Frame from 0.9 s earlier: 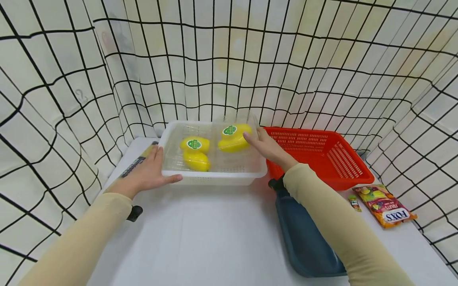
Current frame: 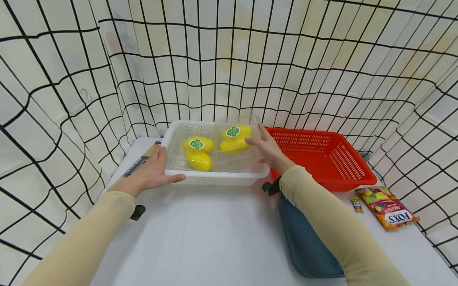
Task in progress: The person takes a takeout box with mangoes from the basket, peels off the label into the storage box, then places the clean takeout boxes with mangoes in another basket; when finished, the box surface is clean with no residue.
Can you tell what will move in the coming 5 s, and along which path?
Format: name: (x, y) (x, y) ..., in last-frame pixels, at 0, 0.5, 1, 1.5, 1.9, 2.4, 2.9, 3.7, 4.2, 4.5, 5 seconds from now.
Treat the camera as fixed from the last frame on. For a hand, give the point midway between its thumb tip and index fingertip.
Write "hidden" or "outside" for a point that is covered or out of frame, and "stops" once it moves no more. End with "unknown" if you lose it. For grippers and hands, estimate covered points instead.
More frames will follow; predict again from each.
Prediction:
clear plastic box of mangoes: (237, 141) (239, 137) (233, 171) (233, 231) (234, 224) (234, 222) (235, 223) (237, 221) (236, 223) (231, 226) (233, 228)
round green and white label: (233, 132) (237, 127) (235, 161) (234, 220) (233, 217) (233, 215) (233, 216) (234, 214) (231, 214) (227, 216) (229, 218)
left hand: (167, 161) (167, 160) (167, 159) (167, 159) (167, 159) (169, 158) (218, 192) (217, 232) (210, 231) (203, 230) (201, 225)
right hand: (244, 130) (254, 128) (256, 171) (258, 228) (254, 227) (252, 227) (253, 227) (253, 231) (255, 211) (244, 203) (239, 210)

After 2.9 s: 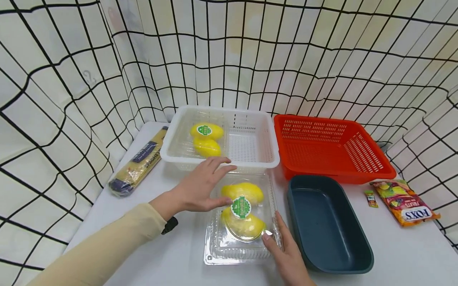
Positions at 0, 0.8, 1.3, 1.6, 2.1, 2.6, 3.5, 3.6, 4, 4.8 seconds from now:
round green and white label: (240, 207) (241, 206) (238, 206) (234, 208) (236, 210) (234, 208) (236, 200) stops
left hand: (226, 183) (224, 224) (216, 222) (209, 221) (207, 216) (215, 219) (210, 206) stops
right hand: (260, 219) (260, 223) (264, 205) (251, 196) (246, 202) (245, 204) (247, 206) (247, 207) (247, 207) (245, 198)

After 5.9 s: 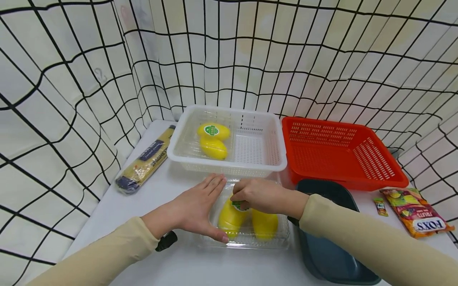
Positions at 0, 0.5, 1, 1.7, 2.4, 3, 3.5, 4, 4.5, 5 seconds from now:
round green and white label: (238, 204) (240, 203) (244, 207) (249, 207) (284, 200) (314, 190) (313, 201) stops
right hand: (227, 206) (227, 205) (228, 204) (241, 206) (279, 201) (311, 188) (309, 200) (304, 202) (308, 203) (301, 187)

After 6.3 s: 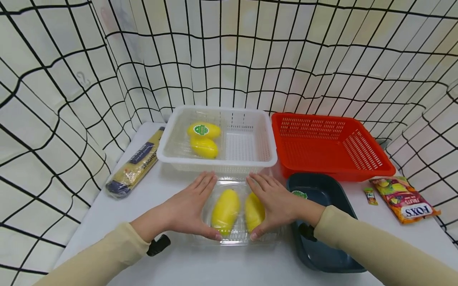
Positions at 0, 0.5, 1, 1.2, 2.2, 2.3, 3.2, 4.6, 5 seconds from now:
clear plastic box of mangoes: (240, 211) (239, 215) (238, 221) (238, 224) (235, 219) (235, 218) (235, 216) (245, 218) (260, 207)
left hand: (211, 205) (206, 207) (205, 203) (206, 201) (210, 208) (211, 206) (208, 203) (171, 143) unknown
right hand: (239, 205) (239, 210) (240, 209) (242, 209) (242, 214) (241, 214) (245, 210) (256, 210) (280, 194)

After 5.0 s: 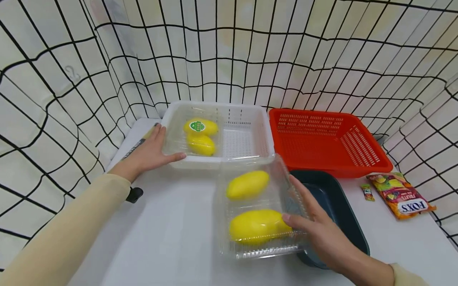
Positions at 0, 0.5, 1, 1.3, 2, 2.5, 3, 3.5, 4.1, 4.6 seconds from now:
clear plastic box of mangoes: (258, 207) (304, 138) (310, 135) (306, 138) stops
right hand: (278, 193) (324, 127) (320, 124) (314, 131) (312, 139) (313, 139) (312, 116) (225, 112) (207, 129) (203, 132)

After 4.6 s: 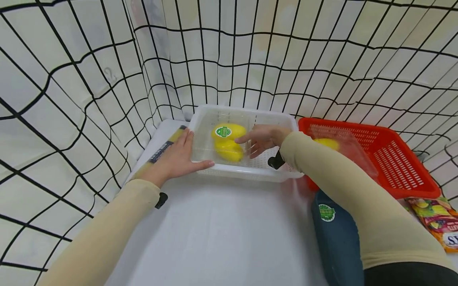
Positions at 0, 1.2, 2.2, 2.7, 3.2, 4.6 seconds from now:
clear plastic box of mangoes: (224, 140) (221, 135) (258, 131) (256, 188) (252, 227) hidden
left hand: (194, 146) (193, 146) (194, 145) (194, 145) (195, 145) (203, 166)
right hand: (230, 138) (229, 126) (278, 122) (283, 187) (275, 226) unknown

